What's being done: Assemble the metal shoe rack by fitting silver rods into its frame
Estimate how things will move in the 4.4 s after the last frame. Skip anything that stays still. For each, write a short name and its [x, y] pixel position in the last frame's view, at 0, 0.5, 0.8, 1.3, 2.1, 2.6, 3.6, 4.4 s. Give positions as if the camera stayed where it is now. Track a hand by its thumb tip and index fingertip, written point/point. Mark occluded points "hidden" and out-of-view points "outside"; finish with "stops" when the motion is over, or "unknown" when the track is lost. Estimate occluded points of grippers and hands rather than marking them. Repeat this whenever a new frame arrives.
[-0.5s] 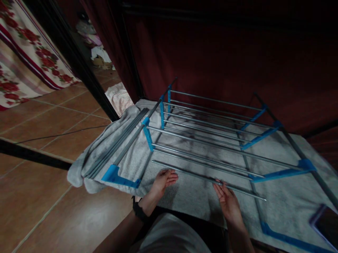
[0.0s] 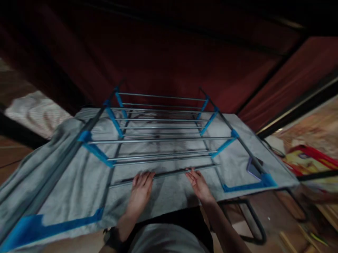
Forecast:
silver metal rod: [169, 174] [173, 171] [175, 169] [173, 171] [170, 173] [171, 175] stops
left hand: [151, 182]/[155, 175] [148, 183]/[150, 178] [148, 184]/[149, 177] [150, 184]/[150, 178] [153, 184]/[154, 178] [152, 184]/[154, 179] [155, 185]/[156, 181] [160, 195]/[165, 189]
right hand: [193, 170]/[195, 173] [195, 165]/[194, 167] [205, 161]/[201, 161] [212, 159]/[204, 161] [202, 164]/[202, 166] [202, 164]/[201, 166] [191, 170]/[192, 174] [194, 171]/[196, 172]

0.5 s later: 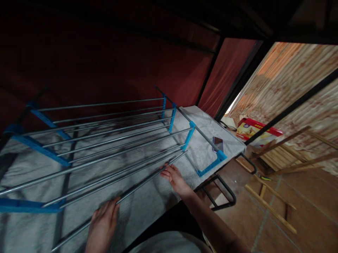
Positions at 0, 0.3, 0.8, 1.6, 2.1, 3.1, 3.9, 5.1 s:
silver metal rod: [146, 181] [148, 179] [145, 182] [143, 185] [145, 186] [147, 187] [143, 188] [160, 171]
left hand: [118, 208]/[121, 200] [118, 210]/[119, 200] [120, 209]/[120, 201] [125, 206]/[126, 199] [124, 207]/[127, 199] [128, 206]/[130, 200] [134, 215]/[139, 206] [147, 188]/[148, 175]
right hand: [166, 166]/[167, 167] [174, 158]/[172, 160] [180, 154]/[175, 158] [174, 162]/[174, 164] [174, 162]/[174, 164] [164, 172]/[167, 175] [166, 172]/[170, 172] [168, 177]/[166, 173]

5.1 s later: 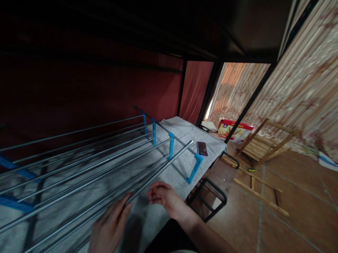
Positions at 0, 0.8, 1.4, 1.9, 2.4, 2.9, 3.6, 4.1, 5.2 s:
silver metal rod: [144, 188] [142, 198] [142, 198] [143, 201] [143, 200] [142, 200] [140, 207] stops
left hand: [131, 209]/[132, 195] [125, 218]/[126, 210] [120, 228]/[124, 221] [121, 227]/[125, 220] [125, 227]/[125, 220] [123, 224]/[126, 219] [129, 222]/[132, 218] [129, 223]/[130, 218] [94, 252]/[101, 240]
right hand: [153, 192]/[152, 189] [165, 173]/[166, 178] [170, 168]/[167, 171] [170, 167]/[168, 172] [168, 169]/[168, 171] [167, 171]/[168, 172] [161, 185]/[162, 183] [159, 186]/[161, 186] [159, 185]/[162, 187]

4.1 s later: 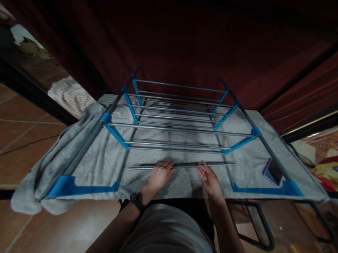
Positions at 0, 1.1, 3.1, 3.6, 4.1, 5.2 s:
left hand: [174, 170]/[174, 166] [152, 166]/[156, 163] unknown
right hand: [204, 165]/[204, 166] [204, 164]/[205, 167] [217, 161]/[216, 165] [217, 162]/[216, 165] [220, 162]/[219, 165] [216, 160]/[219, 163]

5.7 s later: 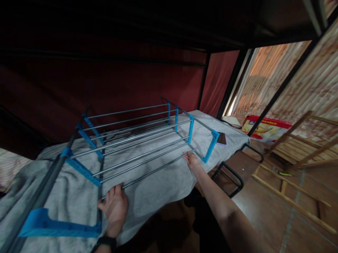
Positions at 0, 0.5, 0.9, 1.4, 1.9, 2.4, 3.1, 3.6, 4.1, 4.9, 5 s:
silver metal rod: [158, 170] [157, 163] [158, 165] [158, 166] [156, 163] [154, 164] [157, 161] [157, 161] [153, 163] [155, 167] [155, 167]
left hand: [120, 191]/[122, 187] [123, 180]/[126, 177] [131, 182]/[140, 173] [136, 180]/[141, 175] [136, 175]/[140, 170] [140, 173]/[140, 169] [142, 171]/[141, 169] [143, 172]/[143, 170] [142, 170]/[142, 169] [148, 172]/[149, 172] [148, 172]/[149, 171]
right hand: [186, 151]/[189, 152] [189, 146]/[190, 146] [190, 147]/[191, 146] [191, 146]/[190, 145] [192, 144]/[192, 143] [192, 143]/[190, 142] [187, 141]/[189, 142] [184, 143]/[186, 143] [180, 145]/[182, 146] [169, 159]/[170, 158] [168, 160]/[169, 158]

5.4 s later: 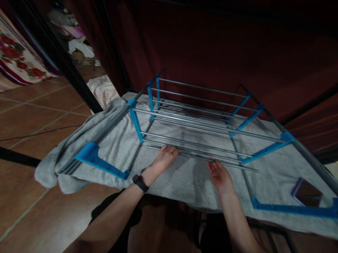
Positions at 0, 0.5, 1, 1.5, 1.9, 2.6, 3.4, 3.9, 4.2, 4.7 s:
silver metal rod: [193, 156] [193, 158] [194, 159] [196, 159] [199, 158] [198, 154] [187, 156] [183, 149] [178, 135] [201, 162]
left hand: [174, 155]/[178, 153] [177, 159]/[182, 154] [180, 161]/[185, 157] [180, 160]/[188, 153] [183, 164]/[195, 157] [184, 170]/[193, 166] [190, 165]/[194, 154] [189, 153]/[193, 149] [185, 145]/[194, 129] [206, 166]/[209, 159]
right hand: [214, 161]/[216, 160] [211, 162]/[213, 160] [207, 161]/[210, 160] [205, 160]/[208, 159] [204, 160]/[208, 158] [206, 156]/[209, 154] [202, 157]/[201, 155] [205, 163]/[190, 167] [215, 164]/[205, 167] [225, 158]/[225, 156]

